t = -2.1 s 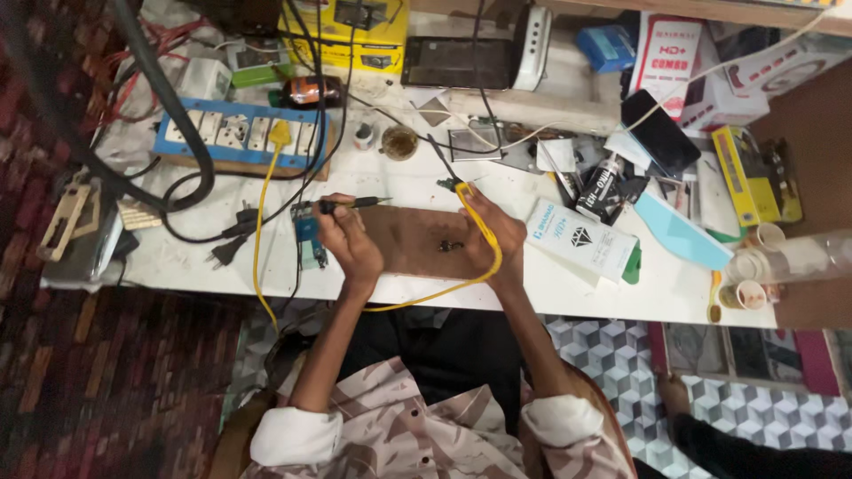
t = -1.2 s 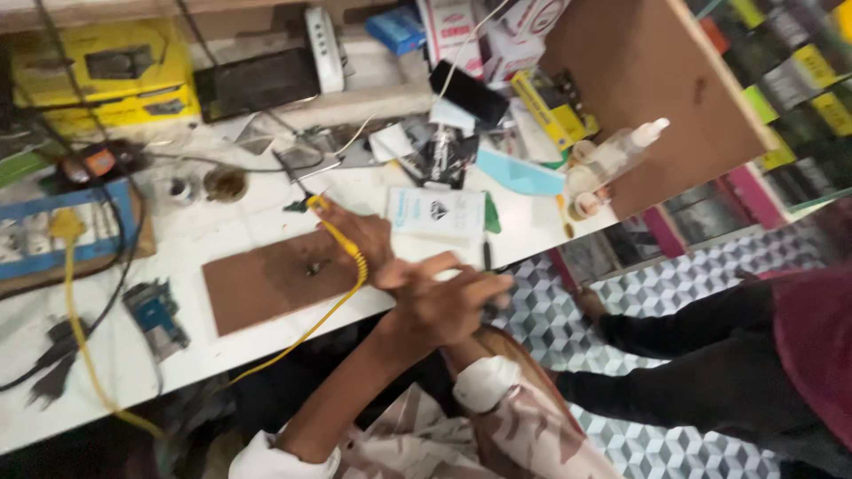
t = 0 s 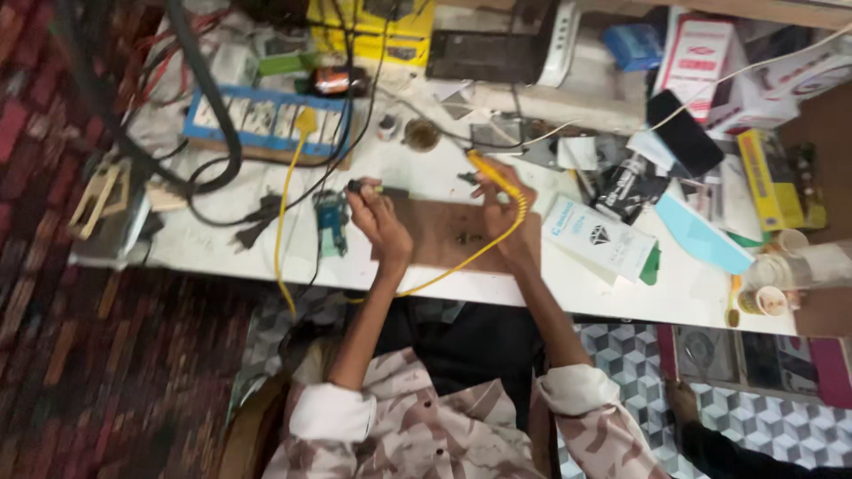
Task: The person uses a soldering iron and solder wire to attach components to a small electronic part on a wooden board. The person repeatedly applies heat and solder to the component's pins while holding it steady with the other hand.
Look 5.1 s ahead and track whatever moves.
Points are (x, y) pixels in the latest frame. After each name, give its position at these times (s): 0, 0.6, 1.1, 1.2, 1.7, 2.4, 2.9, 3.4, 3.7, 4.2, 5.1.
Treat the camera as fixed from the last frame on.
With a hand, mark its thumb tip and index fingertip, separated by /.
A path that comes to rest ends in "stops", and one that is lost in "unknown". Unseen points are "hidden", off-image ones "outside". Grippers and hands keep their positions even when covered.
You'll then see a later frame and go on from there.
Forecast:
yellow soldering iron: (477, 158) (459, 166) (470, 156) (473, 153) (462, 151) (465, 148) (471, 141) (459, 162) (462, 138) (474, 153) (467, 141)
black and green precision screwdriver: (386, 192) (390, 199) (429, 252) (465, 252) (582, 346) (586, 394) (616, 296) (625, 327) (667, 293) (509, 336) (391, 159)
left hand: (365, 186)/(377, 185) (381, 195)/(383, 189) (430, 243)/(430, 234) (458, 273)/(455, 268) (574, 382)/(575, 365) (597, 393)/(608, 385) (621, 327)/(633, 336) (614, 348)/(634, 353) (661, 313)/(676, 317) (478, 309)/(478, 303) (381, 153)/(383, 154)
right hand: (479, 171)/(479, 156) (473, 191)/(462, 166) (477, 176)/(473, 160) (480, 173)/(476, 162) (462, 196)/(466, 158) (466, 201)/(467, 161) (474, 201)/(473, 161) (474, 193)/(473, 155) (473, 189)/(473, 153) (479, 181)/(481, 158) (476, 184)/(475, 151)

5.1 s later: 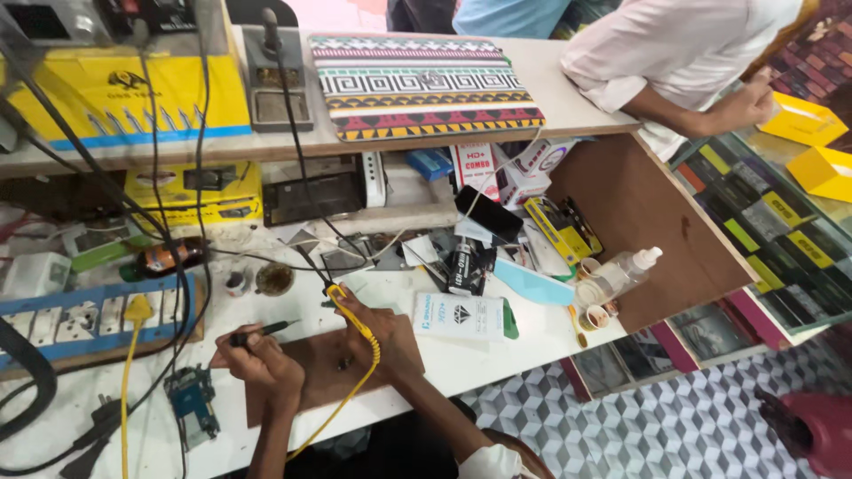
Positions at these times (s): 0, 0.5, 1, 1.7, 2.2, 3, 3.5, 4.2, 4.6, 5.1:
yellow soldering iron: (334, 291) (342, 290) (339, 296) (392, 286) (442, 340) (431, 320) stops
black and green precision screwdriver: (266, 330) (290, 327) (297, 346) (296, 337) (319, 341) (323, 345) (314, 343) (315, 343) (305, 347) (303, 349)
left hand: (253, 329)/(257, 327) (282, 332)/(284, 328) (292, 352)/(297, 344) (282, 340)/(282, 328) (299, 333)/(304, 311) (311, 335)/(327, 330) (294, 334)/(308, 331) (298, 335)/(312, 330) (292, 342)/(301, 336) (291, 343)/(302, 339)
right hand: (356, 325)/(343, 298) (359, 333)/(351, 293) (346, 310)/(343, 296) (402, 298)/(406, 293) (472, 335)/(464, 337) (462, 303)/(448, 316) stops

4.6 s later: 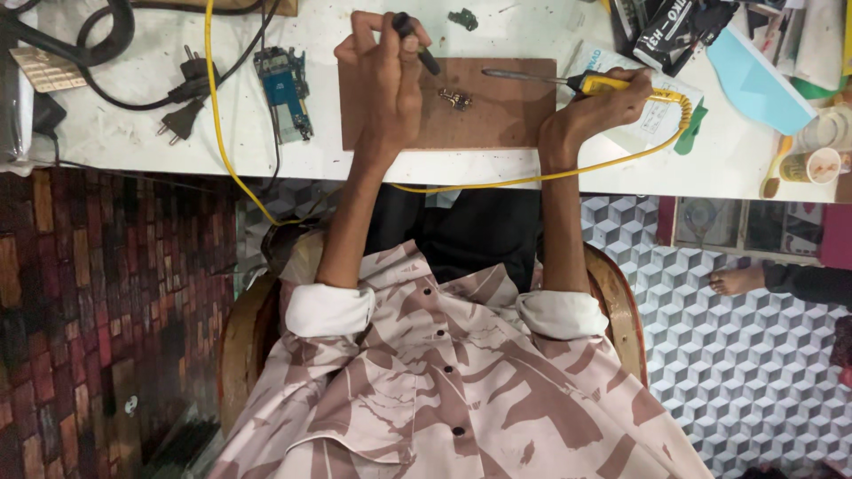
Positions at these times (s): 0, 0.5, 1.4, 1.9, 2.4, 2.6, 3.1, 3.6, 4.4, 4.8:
yellow soldering iron: (590, 84) (591, 82) (568, 85) (547, 70) (500, 70) (506, 72) (510, 75) (513, 75) (510, 95) (509, 86)
black and green precision screwdriver: (423, 56) (422, 59) (435, 67) (430, 71) (435, 72) (435, 73) (446, 71) (455, 76) (448, 88) (451, 80)
small electronic part: (455, 98) (455, 98) (444, 99) (439, 101) (445, 106) (445, 107) (454, 101) (461, 104) (454, 116) (457, 106)
left hand: (410, 43)/(420, 37) (411, 45)/(421, 43) (431, 51)/(443, 41) (427, 53)/(436, 49) (421, 79)/(433, 46) (424, 77)/(430, 39) (429, 74)/(433, 25) (440, 77)/(449, 41) (436, 88)/(438, 45) (434, 85)/(438, 37)
right hand: (651, 79)/(617, 86) (653, 71)/(619, 83) (626, 66)/(593, 80) (597, 30)/(571, 61) (489, 67)/(518, 63) (503, 70)/(525, 59) (513, 51)/(529, 54) (493, 64)/(520, 66) (501, 78)/(526, 81) (502, 75)/(524, 64)

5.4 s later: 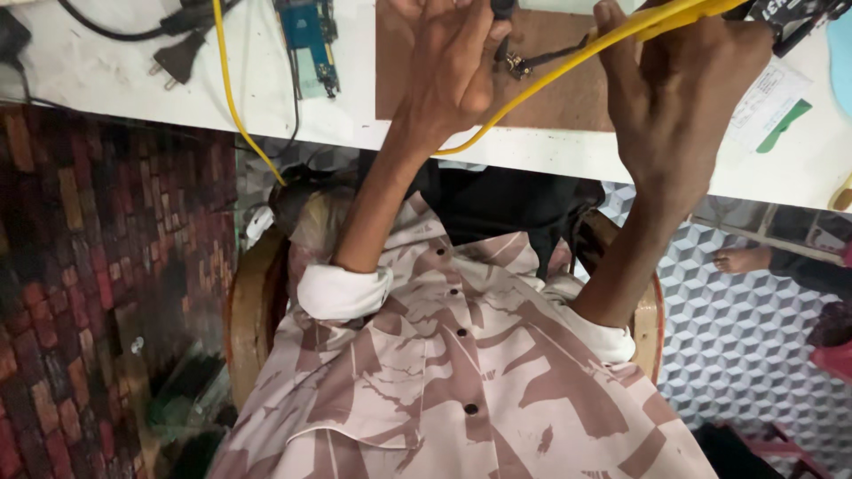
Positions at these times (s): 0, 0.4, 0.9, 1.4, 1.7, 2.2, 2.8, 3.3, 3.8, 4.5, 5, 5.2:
yellow soldering iron: (615, 33) (605, 29) (589, 36) (632, 119) (629, 123) (643, 138) (631, 97) (615, 98) (622, 117) (597, 120) (597, 84) (603, 31)
black and green precision screwdriver: (502, 37) (494, 40) (503, 28) (452, 14) (428, 26) (491, 21) (490, 12) (491, 10) (488, 10) (487, 9) (485, 6) (476, 8)
small electronic part: (514, 64) (506, 76) (506, 66) (528, 53) (528, 53) (528, 53) (507, 52) (506, 53) (510, 60) (509, 56) (508, 61) (501, 63)
left hand: (492, 33)/outside (479, 30)/outside (496, 16)/outside (421, 13)/(441, 5) (395, 15)/(407, 5) outside outside outside (473, 7)/outside (470, 7)/outside (469, 12)/outside (465, 11)/outside
right hand: (600, 13)/(639, 27) (580, 38)/(606, 37) (571, 41)/(596, 43) (666, 120)/(648, 109) (669, 135)/(635, 119) (689, 145)/(661, 131) (671, 101)/(648, 84) (652, 98)/(631, 95) (662, 121)/(619, 119) (618, 116)/(605, 131) (598, 62)/(602, 93) outside/(633, 11)

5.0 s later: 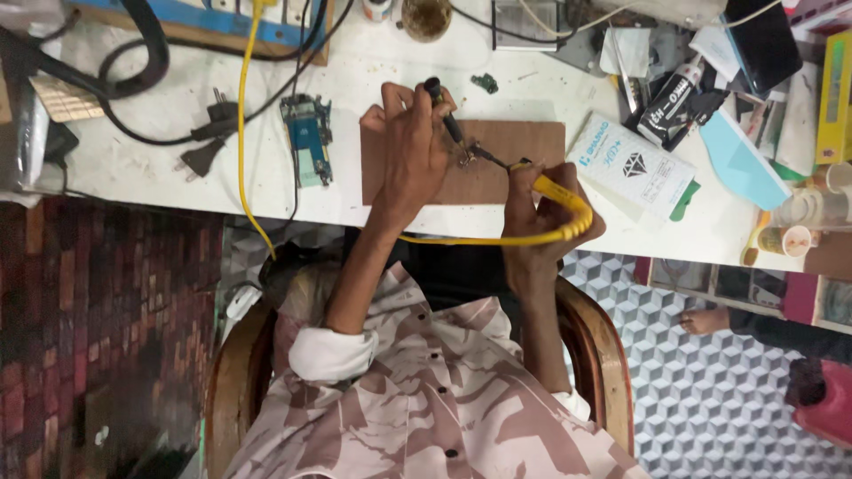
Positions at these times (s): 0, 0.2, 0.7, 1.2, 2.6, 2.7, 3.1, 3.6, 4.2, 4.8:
yellow soldering iron: (530, 174) (528, 140) (545, 155) (549, 162) (570, 197) (576, 186) (591, 188) (599, 193) (561, 101) (496, 35)
black and green precision screwdriver: (447, 120) (441, 121) (454, 104) (454, 109) (450, 122) (459, 119) (458, 110) (474, 111) (452, 119) (425, 123)
small electronic part: (469, 156) (463, 157) (469, 137) (466, 142) (487, 147) (511, 133) (499, 128) (476, 133) (469, 142) (464, 145)
left hand: (436, 123)/(437, 101) (433, 123)/(432, 95) (446, 107)/(439, 75) (446, 114)/(438, 107) (440, 131)/(445, 116) (445, 124)/(452, 90) (447, 96)/(456, 95) (471, 113)/(476, 89) (446, 120)/(450, 105) (409, 110)/(417, 106)
right hand: (528, 160)/(535, 180) (529, 116)/(545, 128) (539, 141)/(580, 139) (543, 146)/(542, 167) (564, 175)/(554, 196) (584, 179)/(570, 194) (618, 197)/(594, 208) (624, 205)/(598, 220) (575, 115)/(568, 123) (494, 49)/(501, 28)

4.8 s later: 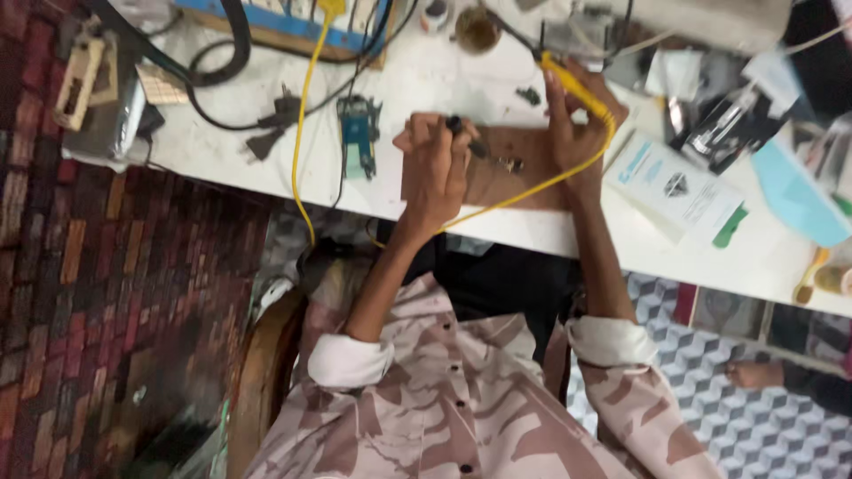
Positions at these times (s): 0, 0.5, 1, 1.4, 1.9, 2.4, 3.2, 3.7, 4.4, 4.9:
yellow soldering iron: (552, 67) (547, 75) (551, 53) (541, 60) (538, 59) (537, 51) (538, 60) stops
black and green precision screwdriver: (474, 145) (453, 145) (471, 152) stops
left hand: (461, 132)/(468, 128) (433, 128)/(445, 134) (464, 137)/(475, 138) (459, 141)/(470, 140) stops
right hand: (550, 80)/(558, 61) (554, 92)/(554, 73) (558, 62)/(560, 48) (549, 65)/(554, 49) (545, 61)/(548, 49) (540, 64)/(553, 49) (545, 71)/(551, 69) (538, 81)/(543, 68) (538, 78)/(546, 63) (545, 84)/(546, 71)

